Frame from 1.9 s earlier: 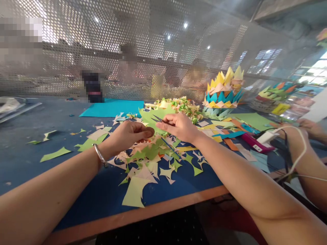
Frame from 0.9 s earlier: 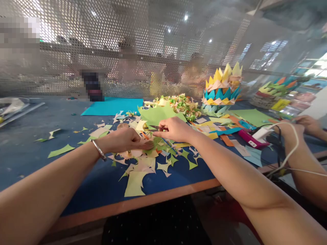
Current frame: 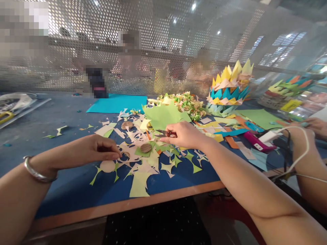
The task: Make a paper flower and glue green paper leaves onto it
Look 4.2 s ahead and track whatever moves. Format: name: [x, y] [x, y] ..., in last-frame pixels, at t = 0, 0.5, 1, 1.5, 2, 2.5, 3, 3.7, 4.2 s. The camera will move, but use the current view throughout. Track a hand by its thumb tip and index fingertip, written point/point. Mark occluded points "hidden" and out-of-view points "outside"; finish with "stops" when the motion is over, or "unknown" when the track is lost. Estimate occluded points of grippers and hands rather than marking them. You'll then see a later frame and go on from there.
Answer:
small red-handled scissors: [169, 133] [167, 135] [165, 140] [164, 143] [164, 149] [165, 148] stops
pile of paper scraps: [144, 163] [144, 163] [147, 159] [147, 156] [146, 150] [143, 150] stops
left hand: [119, 155]/[119, 160] [142, 156]/[140, 141] [147, 171]/[149, 138] [143, 148]/[144, 135] [143, 149]/[147, 131] [136, 129]/[137, 127] [129, 123]/[131, 125] [136, 148]/[138, 143] [128, 125]/[131, 121]
right hand: [160, 140]/[170, 140] [157, 144]/[168, 142] [158, 147]/[168, 144] [158, 150]/[166, 147] [160, 156]/[168, 151] [162, 155]/[170, 151] [164, 151]/[168, 149] [165, 152]/[170, 150] [165, 152]/[171, 151]

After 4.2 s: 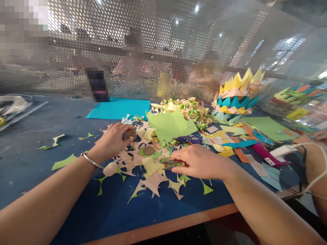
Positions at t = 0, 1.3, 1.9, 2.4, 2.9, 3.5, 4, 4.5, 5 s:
small red-handled scissors: [173, 162] [174, 150] [175, 148] [174, 150] [176, 146] [169, 143] stops
larger wooden disc: [130, 134] [163, 160] [165, 155] [164, 156] [164, 153] [160, 153] stops
small green paper piece: [103, 149] [103, 149] [103, 149] [106, 139] [112, 125] [150, 147] [149, 142] stops
left hand: [132, 136]/[135, 130] [163, 162]/[158, 159] [105, 132]/[110, 129] unknown
right hand: [174, 170]/[181, 169] [169, 162]/[174, 157] [170, 159]/[178, 155] [171, 160]/[179, 156] [170, 156]/[178, 153] [162, 155]/[169, 152] [160, 151]/[169, 149] [158, 154]/[167, 148] [160, 148]/[168, 150]

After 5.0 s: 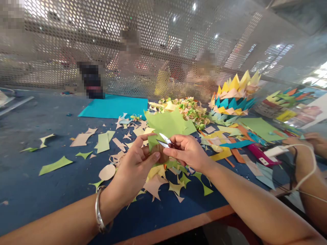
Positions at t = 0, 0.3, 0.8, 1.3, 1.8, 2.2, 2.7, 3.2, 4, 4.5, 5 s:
larger wooden disc: [160, 154] [159, 153] [151, 145] [154, 152] stops
small green paper piece: [154, 145] [155, 144] [149, 136] [153, 142] [153, 142] [156, 140] [158, 139] [159, 139] [162, 140] [163, 140] [147, 147]
left hand: [167, 151]/[159, 138] [171, 157]/[165, 151] [161, 146]/[156, 144] [164, 154]/[163, 146] [165, 154]/[164, 148] [164, 152]/[164, 151] [165, 152]/[162, 151] [163, 152]/[161, 148] [163, 152]/[165, 150] [163, 151]/[166, 150] [162, 152]/[167, 147]
right hand: [163, 151]/[170, 152] [163, 151]/[172, 153] [164, 151]/[175, 157] [166, 153]/[175, 160] [167, 151]/[171, 161] [169, 152]/[171, 162] [168, 152]/[172, 161] [169, 150]/[176, 161] [170, 151]/[176, 161] [170, 150]/[179, 160] [169, 152]/[180, 159]

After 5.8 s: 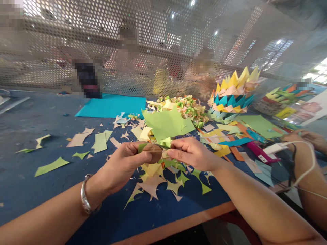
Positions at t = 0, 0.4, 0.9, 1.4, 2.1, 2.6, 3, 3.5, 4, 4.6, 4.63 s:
small green paper piece: [143, 146] [143, 146] [143, 148] [148, 151] [149, 144] [152, 144] [153, 144] [154, 145] stops
left hand: [158, 156]/[157, 165] [159, 155]/[160, 163] [159, 157]/[161, 158] [165, 161]/[157, 147] [159, 151]/[158, 158] [161, 153]/[164, 155] [162, 155]/[166, 158] [163, 157]/[165, 161] [162, 156]/[155, 169] stops
right hand: [165, 154]/[183, 158] [165, 154]/[179, 161] [165, 154]/[175, 158] [160, 161]/[166, 157] [164, 154]/[169, 159] [164, 159]/[173, 161] [166, 160]/[172, 162] [165, 161]/[174, 163] stops

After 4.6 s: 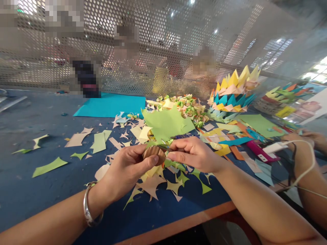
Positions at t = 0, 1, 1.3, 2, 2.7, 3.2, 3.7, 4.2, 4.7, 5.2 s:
left hand: [161, 157]/[153, 169] [163, 157]/[157, 166] [161, 157]/[159, 165] [159, 159]/[158, 165] [160, 163]/[158, 168] [159, 165]/[160, 169] [161, 165]/[163, 167] [162, 167]/[163, 168] [165, 164]/[164, 171] [165, 165]/[168, 164]
right hand: [167, 160]/[175, 162] [167, 159]/[182, 160] [167, 158]/[179, 161] [167, 159]/[180, 162] [167, 161]/[178, 163] [167, 164]/[177, 166] [169, 162]/[178, 162] [167, 169]/[178, 167] [169, 167]/[180, 166] [170, 167]/[182, 167]

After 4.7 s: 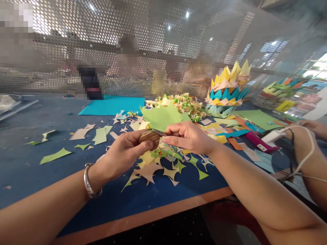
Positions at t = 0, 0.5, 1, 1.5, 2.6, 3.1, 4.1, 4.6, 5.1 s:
small red-handled scissors: [163, 133] [163, 134] [163, 135] [163, 136] [166, 145] [170, 157] stops
larger wooden disc: [150, 139] [150, 139] [149, 139] [150, 141] [149, 153] [146, 151] stops
small green paper piece: hidden hidden hidden hidden [136, 147] [135, 138] [153, 136] [154, 134] [153, 137]
left hand: [157, 143]/[157, 150] [157, 144]/[161, 145] [155, 144]/[160, 144] [156, 146]/[158, 148] [148, 155]/[139, 156] [140, 131]/[131, 142] [146, 139]/[135, 147] [114, 149]/[118, 150] [114, 140]/[125, 133]
right hand: [160, 144]/[171, 146] [160, 143]/[173, 147] [161, 143]/[174, 147] [160, 145]/[173, 148] [160, 153]/[173, 151] [160, 149]/[170, 151] [156, 137]/[164, 142] stops

